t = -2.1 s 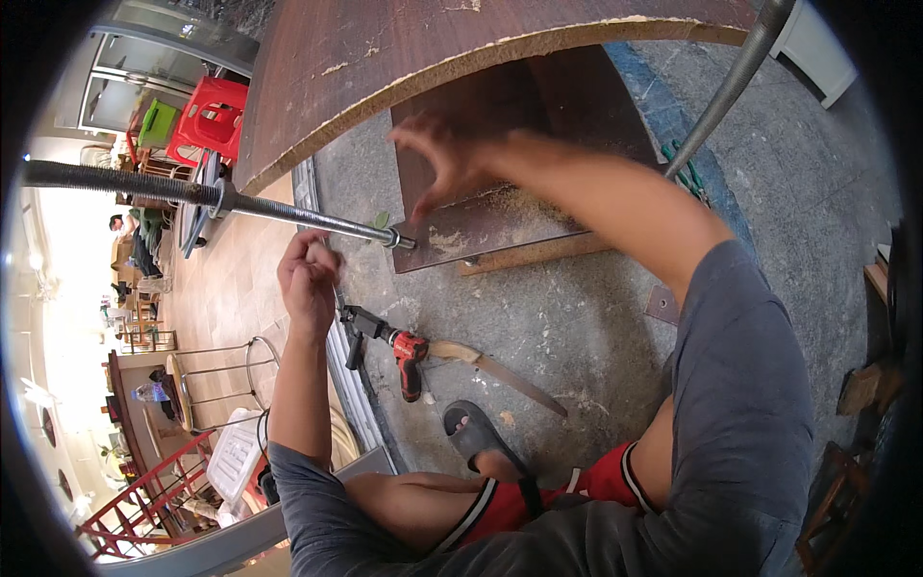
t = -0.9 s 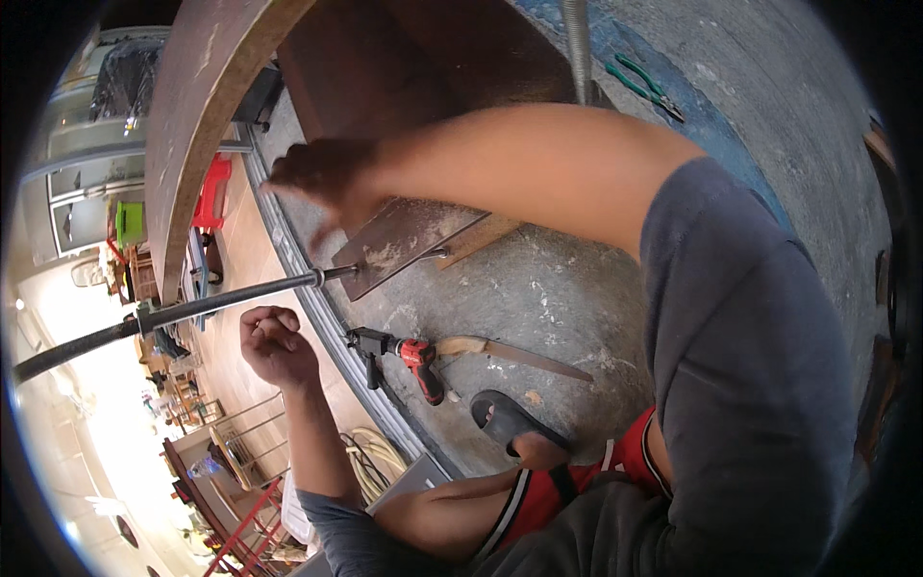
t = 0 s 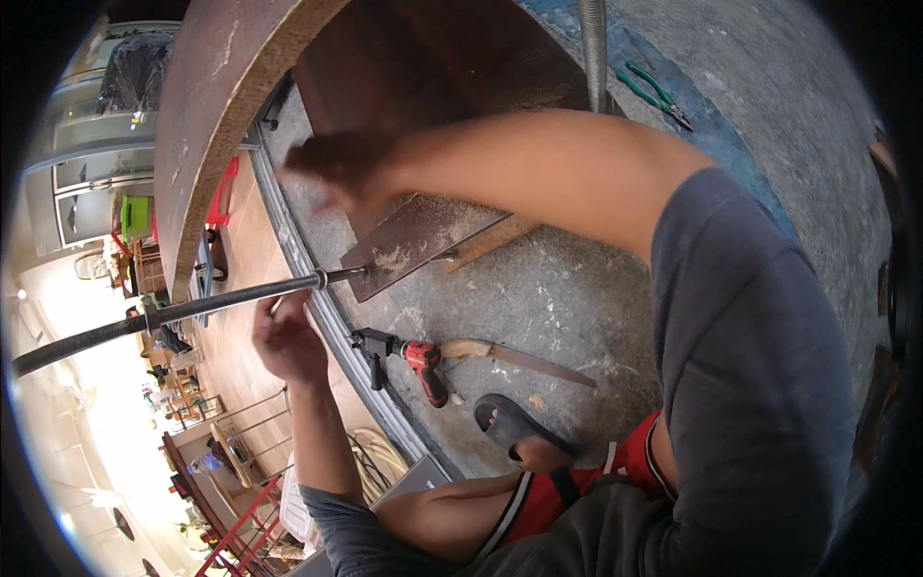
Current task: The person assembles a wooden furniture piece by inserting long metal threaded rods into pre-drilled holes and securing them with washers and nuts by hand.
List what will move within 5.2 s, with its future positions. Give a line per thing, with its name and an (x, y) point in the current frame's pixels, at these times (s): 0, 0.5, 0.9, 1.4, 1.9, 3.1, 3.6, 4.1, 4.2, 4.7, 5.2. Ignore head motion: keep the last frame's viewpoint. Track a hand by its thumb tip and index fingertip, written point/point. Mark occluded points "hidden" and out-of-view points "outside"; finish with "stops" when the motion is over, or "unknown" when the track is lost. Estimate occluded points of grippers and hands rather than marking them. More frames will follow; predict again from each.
silver hex nut with washer: (320, 278) (318, 292) (318, 289) (316, 291) (314, 284) (315, 289) (311, 289) stops
left hand: (263, 321)/(272, 280) (248, 336)/(254, 293) (255, 325)/(269, 274) (237, 348)/(260, 337) (244, 323)/(264, 270) (227, 332)/(259, 334) (244, 324)/(274, 276) (225, 329)/(249, 289) (238, 322)/(268, 270) (217, 339)/(238, 314) (233, 333)/(257, 275)
right hand: (317, 232)/(280, 174) (333, 305)/(254, 247) (337, 284)/(274, 226) (337, 245)/(277, 197) (324, 234)/(276, 176) (336, 290)/(268, 210) (338, 308)/(270, 234) (337, 311)/(273, 238) (336, 312)/(273, 241) (326, 313)/(269, 243) (332, 312)/(283, 234)

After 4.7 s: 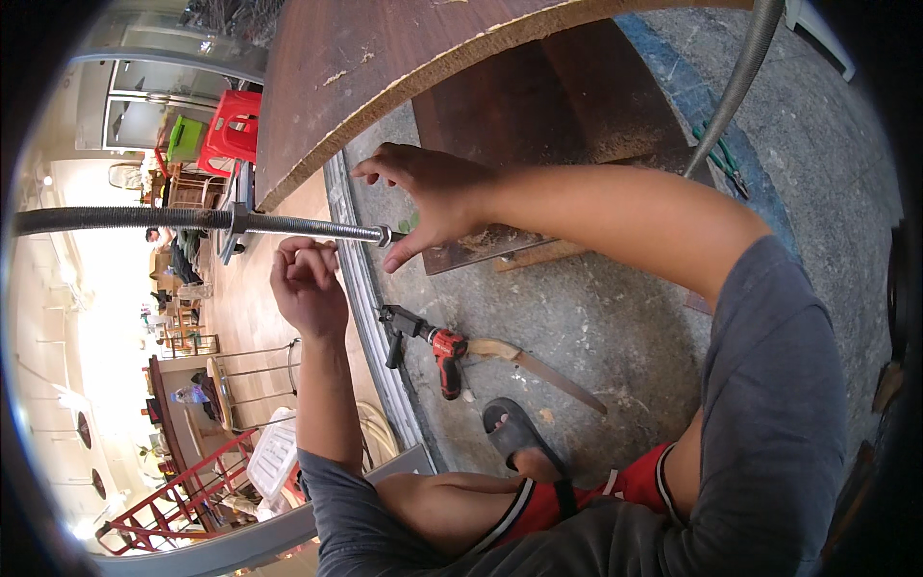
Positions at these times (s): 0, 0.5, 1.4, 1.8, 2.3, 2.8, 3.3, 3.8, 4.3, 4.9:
silver hex nut with washer: (384, 235) (384, 231) (378, 229) (372, 237) (366, 240) (362, 245) (368, 239) (359, 244) (360, 242) (352, 245)
left hand: (268, 257)/(302, 237) (293, 253)/(335, 205) (287, 246)/(319, 189) (275, 247)/(315, 232) (251, 265)/(285, 212) (234, 272)/(280, 263) (266, 250)/(316, 201) (236, 269)/(268, 239) (257, 243)/(305, 212) (250, 254)/(289, 199)
right hand: (398, 263)/(363, 176) (407, 264)/(377, 172) (398, 260)/(397, 219) (383, 259)/(398, 256) stops

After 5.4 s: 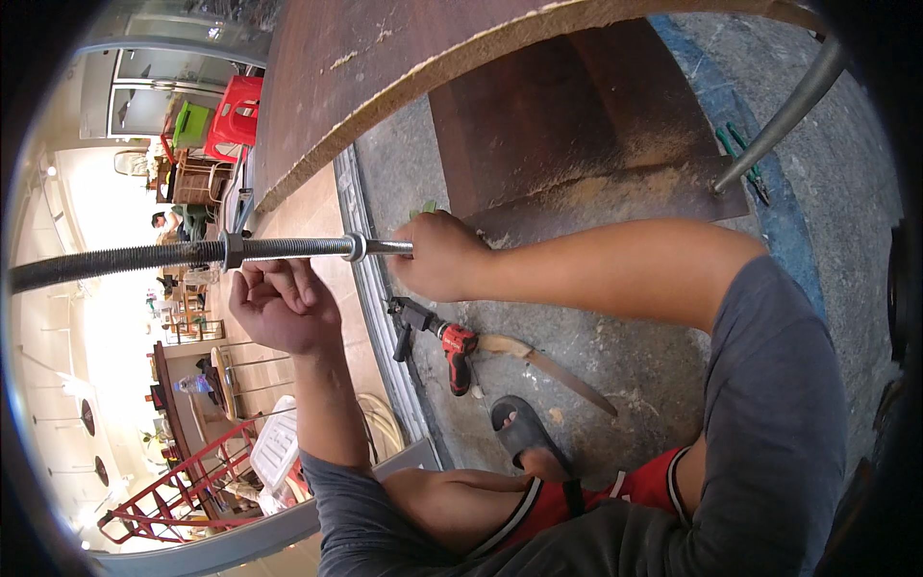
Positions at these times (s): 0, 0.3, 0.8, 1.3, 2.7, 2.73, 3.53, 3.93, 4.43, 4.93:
silver hex nut with washer: (355, 247) (356, 246) (351, 242) (338, 242) (327, 246) (328, 247) (307, 245) (308, 248) (325, 247) (322, 246)
left hand: (235, 272)/(268, 266) (244, 287)/(275, 253) (239, 279)/(261, 226) (236, 290)/(271, 251) (228, 307)/(249, 269) (229, 304)/(253, 250) (229, 294)/(254, 254) (237, 289)/(253, 266) (240, 302)/(263, 234) (218, 306)/(234, 241)

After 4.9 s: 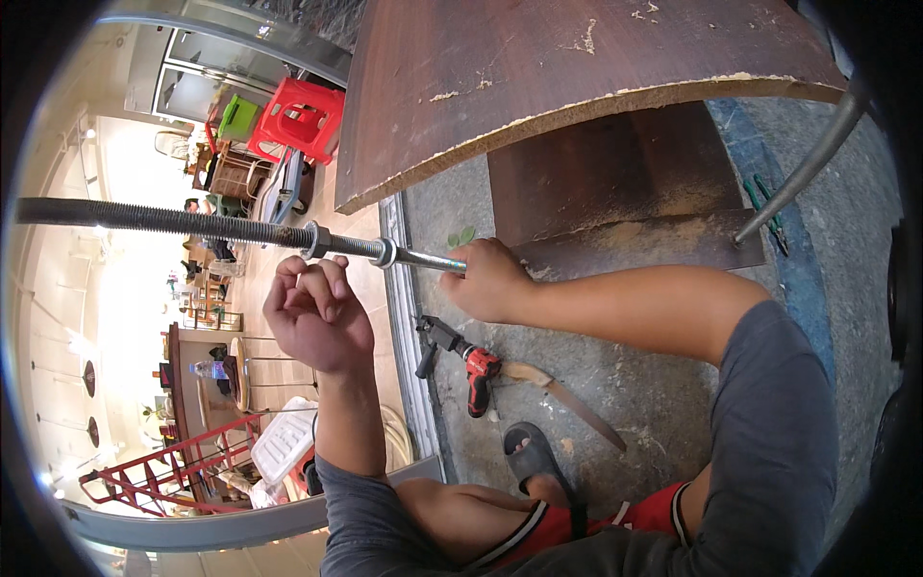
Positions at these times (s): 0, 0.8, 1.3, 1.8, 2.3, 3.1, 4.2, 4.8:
silver hex nut with washer: (385, 252) hidden hidden hidden (373, 245) (392, 245) (390, 237) (357, 248)
left hand: (275, 291)/(302, 234) (349, 251)/(377, 236) (744, 371)/(745, 374) (694, 342)/(699, 336) (349, 260)/(391, 215) (289, 299)/(308, 251) (299, 284)/(322, 234) outside
right hand: (447, 277)/(456, 277) (480, 305)/(495, 244) unknown

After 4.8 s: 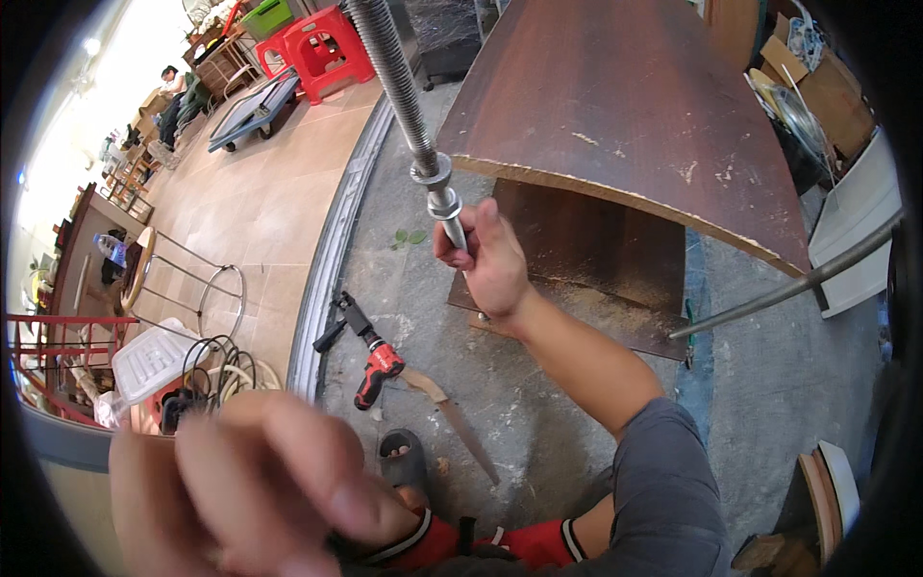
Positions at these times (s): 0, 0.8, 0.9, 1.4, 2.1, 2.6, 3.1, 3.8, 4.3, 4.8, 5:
silver hex nut with washer: (444, 203) (444, 203) (444, 203) (444, 203) (446, 194) (438, 189) (435, 189) (430, 182) (428, 183) (434, 180) (422, 181)
right hand: (474, 200)/(441, 252) (473, 197)/(440, 259) (467, 193)/(437, 257) (453, 191)/(434, 249) (454, 194)/(421, 235) (447, 189)/(421, 239) (436, 186)/(421, 239) (432, 188)/(419, 230) (386, 237)/(416, 239) (391, 230)/(415, 236) (389, 229)/(413, 236)

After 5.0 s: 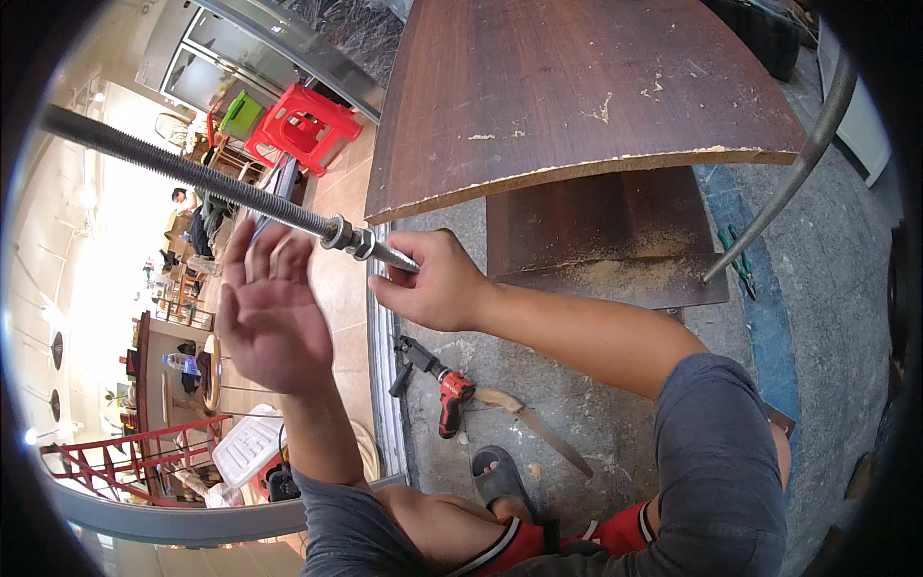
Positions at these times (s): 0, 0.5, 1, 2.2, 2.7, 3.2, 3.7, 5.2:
silver hex nut with washer: (361, 244) (356, 243) (358, 242) (347, 248) (348, 248) (347, 245) (341, 248) (356, 266)
left hand: (207, 299)/(252, 216) (218, 302)/(259, 224) (244, 278)/(287, 215) (298, 281)/(282, 214) (228, 312)/(263, 233) (265, 305)/(263, 243) (248, 289)/(268, 221) (324, 258)/(303, 213)

